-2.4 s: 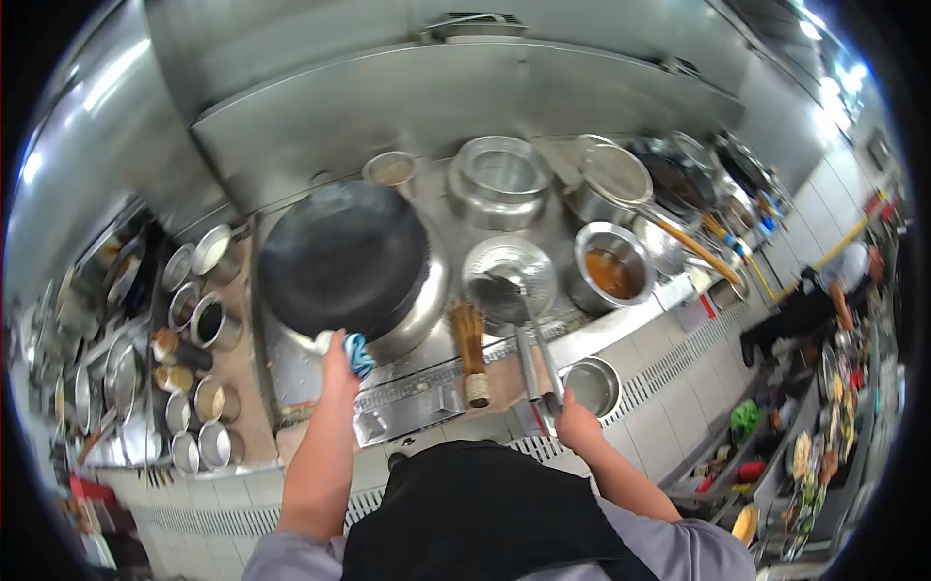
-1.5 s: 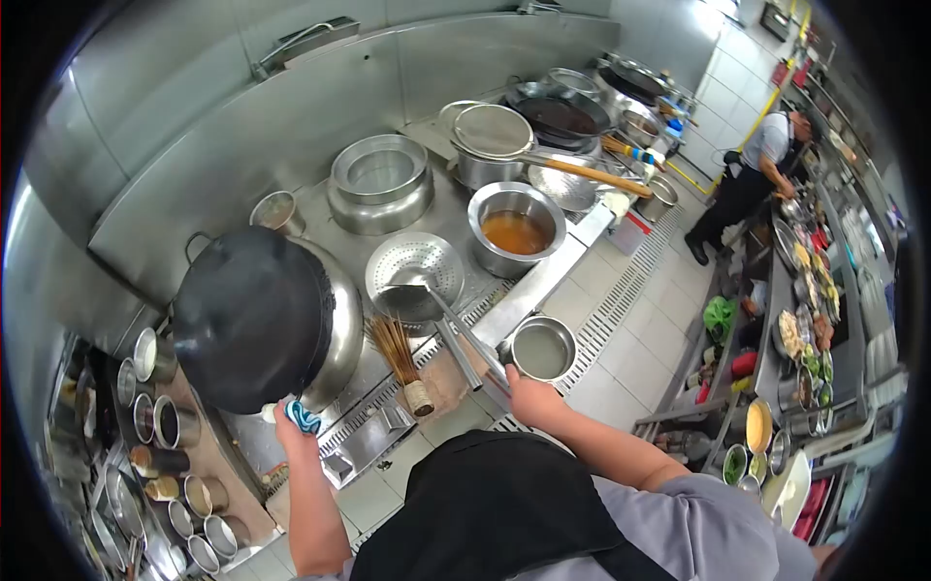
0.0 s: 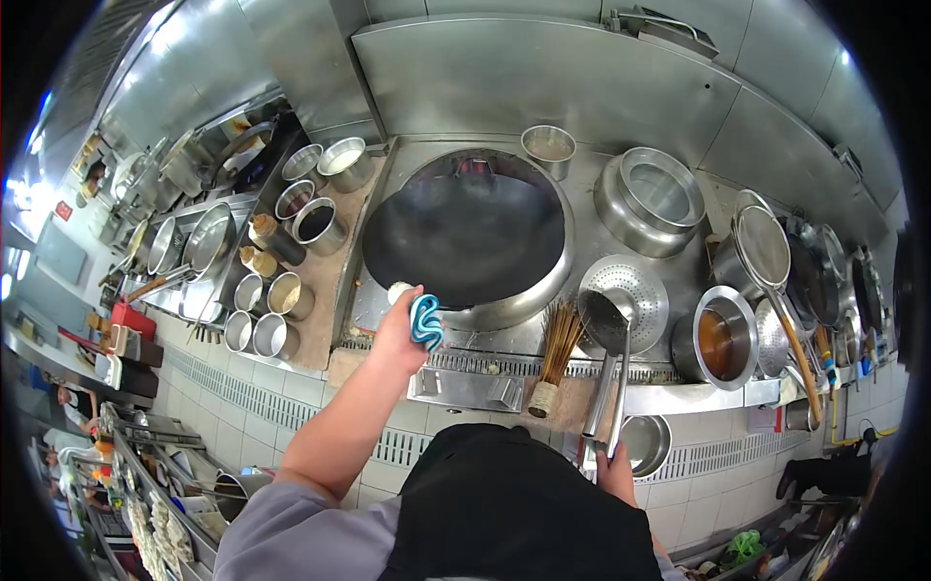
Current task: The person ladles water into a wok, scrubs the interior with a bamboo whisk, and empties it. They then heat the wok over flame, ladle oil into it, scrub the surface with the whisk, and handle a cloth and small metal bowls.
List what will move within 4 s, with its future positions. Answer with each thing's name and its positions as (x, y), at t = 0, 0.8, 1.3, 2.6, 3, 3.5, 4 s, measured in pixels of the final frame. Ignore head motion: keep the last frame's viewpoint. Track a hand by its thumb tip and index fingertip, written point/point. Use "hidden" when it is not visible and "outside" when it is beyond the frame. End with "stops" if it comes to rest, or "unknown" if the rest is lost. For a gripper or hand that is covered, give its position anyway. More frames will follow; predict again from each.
large black wok: (464, 235) (453, 233) (442, 240) (461, 213) (461, 206) (464, 206) (450, 216)
blue and white striped cloth: (425, 320) (421, 343) (365, 319) (431, 305) (438, 311) stops
left hand: (418, 283)/(423, 303) (416, 306)/(421, 324) (373, 286)/(373, 300) (420, 280)/(426, 284) (427, 287)/(434, 290) (427, 291)/(434, 293) (430, 283)/(437, 292)

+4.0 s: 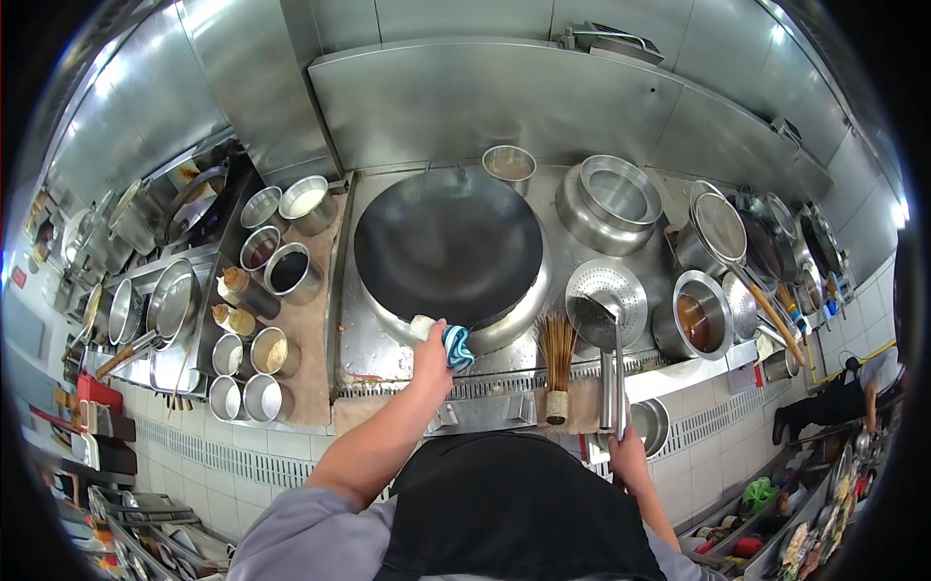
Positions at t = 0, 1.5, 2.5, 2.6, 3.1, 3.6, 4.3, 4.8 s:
large black wok: (448, 248) (457, 259) (468, 248) (466, 247) (465, 246) (460, 246) (447, 250) (444, 246)
long metal ladle with wooden handle: (618, 353) (620, 354) (725, 360) (722, 361) (712, 352) (708, 343) (707, 321) (586, 313)
blue and white striped cloth: (455, 346) (454, 350) (453, 355) (453, 362) (451, 366) (452, 366) (454, 348) (450, 352)
left hand: (438, 318)/(446, 326) (439, 320)/(447, 329) (444, 329)/(450, 338) (443, 334)/(449, 342) (440, 339)/(445, 344) (439, 338)/(445, 341) (437, 323)/(444, 328) (433, 321)/(449, 336)
right hand: (613, 438)/(623, 436) (614, 437)/(624, 433) (725, 391)/(719, 395) (725, 387)/(718, 393) (717, 369)/(709, 374) (728, 359)/(713, 356) (737, 360)/(715, 351) (652, 376)/(618, 369)

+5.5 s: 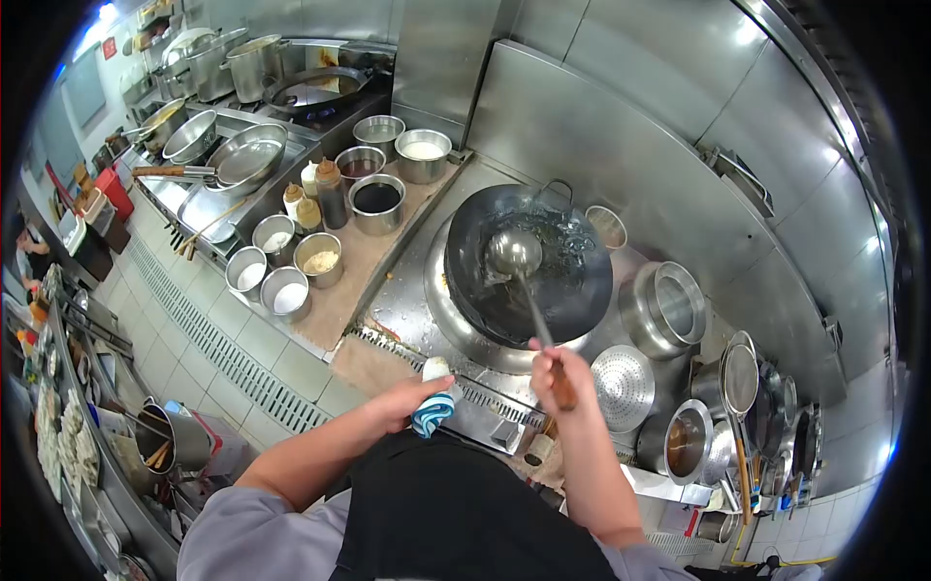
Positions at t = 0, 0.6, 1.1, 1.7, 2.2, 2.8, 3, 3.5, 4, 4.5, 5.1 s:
long metal ladle with wooden handle: (531, 302) (546, 294) (548, 275) (544, 317) (536, 296) (547, 332) (547, 287) (536, 289) (546, 336) (534, 324) (551, 349)
blue and white striped cloth: (432, 410) (436, 406) (483, 349) (501, 347) (466, 397) (507, 345) (503, 346) (502, 349) (475, 360) (506, 344) (480, 374)
left hand: (447, 373)/(451, 390) (452, 368)/(456, 388) (478, 313)/(489, 340) (502, 320)/(507, 332) (482, 356)/(484, 378) (505, 323)/(508, 330) (504, 323)/(509, 332) (504, 319)/(507, 332) (478, 313)/(497, 345) (507, 318)/(514, 329) (492, 337)/(494, 366)
right hand: (547, 348)/(538, 344) (546, 342)/(547, 344) (543, 328)/(541, 317) (573, 359)/(563, 359) (555, 335)/(553, 341) (570, 380)/(559, 375) (555, 332)/(550, 333) (551, 331)/(545, 332) (572, 390)/(567, 377) (546, 355)/(540, 351) (558, 415)/(559, 384)

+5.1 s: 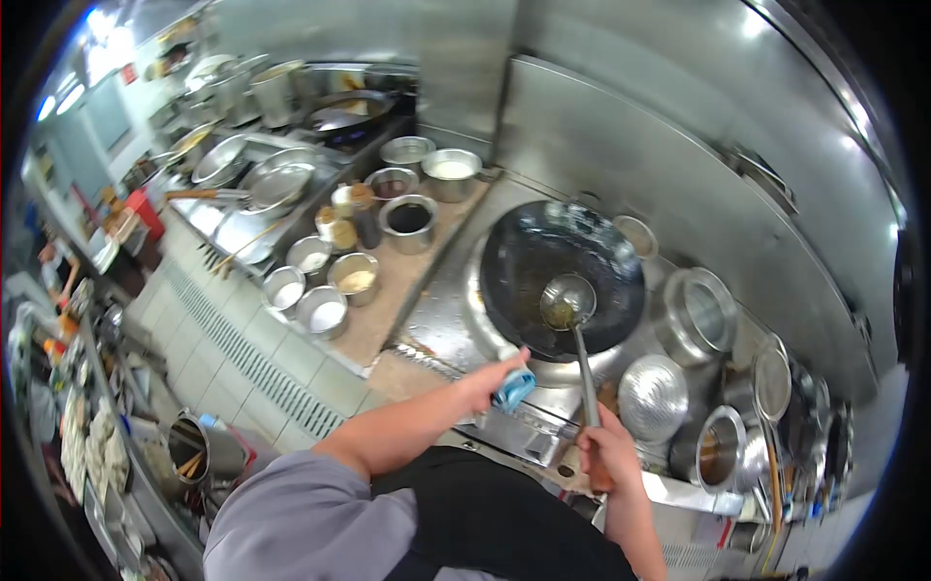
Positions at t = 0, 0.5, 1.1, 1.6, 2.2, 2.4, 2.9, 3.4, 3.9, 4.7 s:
long metal ladle with wooden handle: (582, 360) (569, 353) (626, 317) (576, 320) (601, 324) (641, 329) (580, 326) (648, 334) (646, 360) (611, 354)
blue and white striped cloth: (514, 386) (456, 436) (452, 429) (492, 388) (545, 360) (540, 362) (534, 377) (457, 425) (482, 420) (539, 357)
left hand: (525, 350)/(527, 379) (478, 407)/(479, 412) (463, 392)/(470, 410) (489, 346)/(508, 378) (542, 339)/(548, 350) (536, 334)/(542, 350) (537, 341)/(541, 367) (470, 396)/(474, 412) (495, 381)/(501, 405) (531, 328)/(535, 338)
right hand: (590, 425)/(590, 394) (575, 383)/(576, 379) (625, 378)/(638, 354) (599, 361)/(593, 367) (598, 406)/(604, 377) (633, 409)/(649, 376) (599, 386)/(593, 374) (636, 415)/(651, 388) (645, 437)/(649, 413) (590, 409)/(591, 395)

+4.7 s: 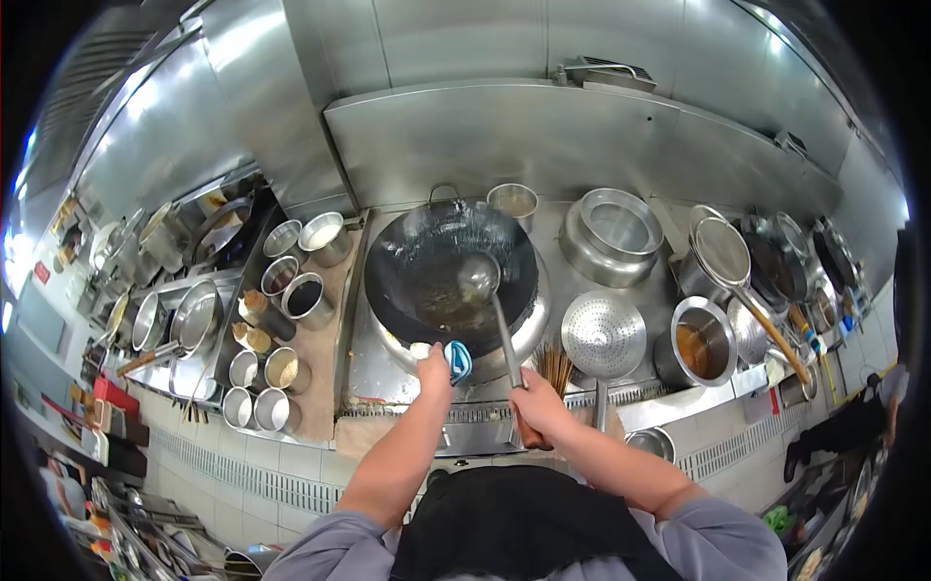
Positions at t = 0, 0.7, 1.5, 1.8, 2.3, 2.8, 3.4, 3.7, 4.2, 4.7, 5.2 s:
large black wok: (451, 277) (445, 283) (445, 283) (445, 283) (445, 283) (447, 283) (448, 283) (447, 284) (447, 287) (466, 280) (565, 257)
long metal ladle with wooden handle: (502, 327) (485, 338) (488, 333) (433, 335) (479, 339) (472, 299) (518, 352) (529, 351) (557, 357) (594, 363) (649, 361)
blue and white striped cloth: (455, 360) (409, 434) (364, 449) (368, 441) (364, 448) (414, 390) (434, 368) (439, 365) (442, 367) (468, 368) (568, 346)
left hand: (433, 339)/(444, 346) (402, 400)/(415, 414) (363, 418)/(373, 429) (368, 411)/(378, 425) (365, 414)/(382, 434) (397, 356)/(424, 377) (416, 339)/(438, 356) (427, 335)/(441, 349) (431, 347)/(440, 349) (457, 342)/(463, 346) (568, 319)/(572, 323)
right hand: (509, 386)/(506, 373) (510, 403)/(503, 387) (514, 402)/(516, 391) (478, 380)/(478, 386) (482, 403)/(485, 405) (479, 358)/(484, 353) (548, 468)/(560, 438) (567, 462)/(577, 435) (611, 460)/(612, 429) (649, 457)/(645, 426) (675, 442)/(672, 410)

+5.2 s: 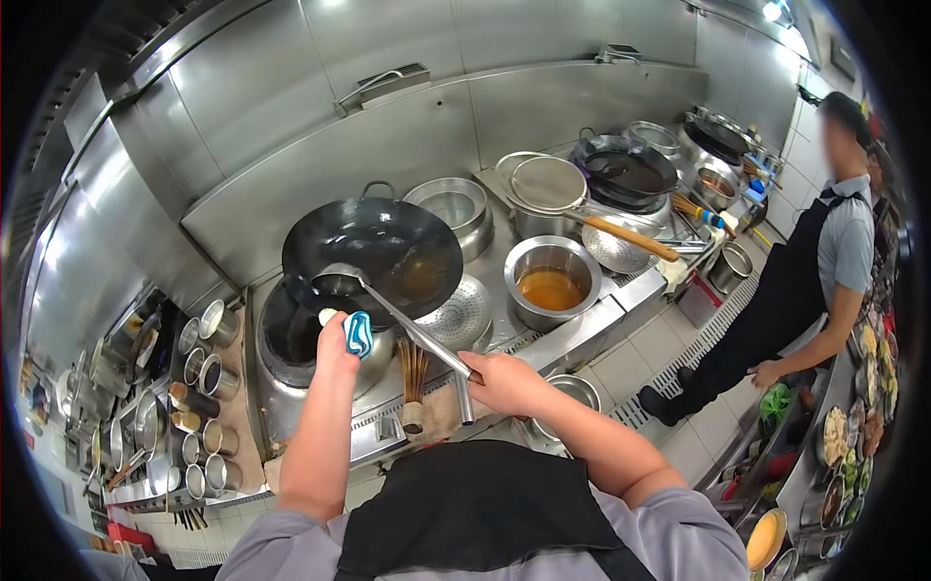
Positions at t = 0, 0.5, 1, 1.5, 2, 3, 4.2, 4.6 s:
large black wok: (372, 261) (448, 235) (462, 219) (444, 229) (340, 299) (307, 319) stops
long metal ladle with wooden handle: (400, 317) (463, 292) (484, 291) (457, 301) (360, 334) (327, 348) (291, 340) (295, 336)
blue and white striped cloth: (356, 333) (434, 296) (453, 273) (426, 280) (309, 362) (304, 384) stops
left hand: (347, 311)/(348, 313) (421, 271)/(424, 273) (439, 248)/(437, 251) (409, 254)/(405, 255) (298, 342)/(298, 345) (293, 369)/(298, 367) stops
right hand: (475, 382)/(463, 352) (516, 380)/(511, 348) (518, 379)/(521, 345) (491, 386)/(494, 352) (416, 406)/(410, 384) (387, 413)/(376, 383) (309, 398)/(303, 358) (319, 393)/(319, 356)

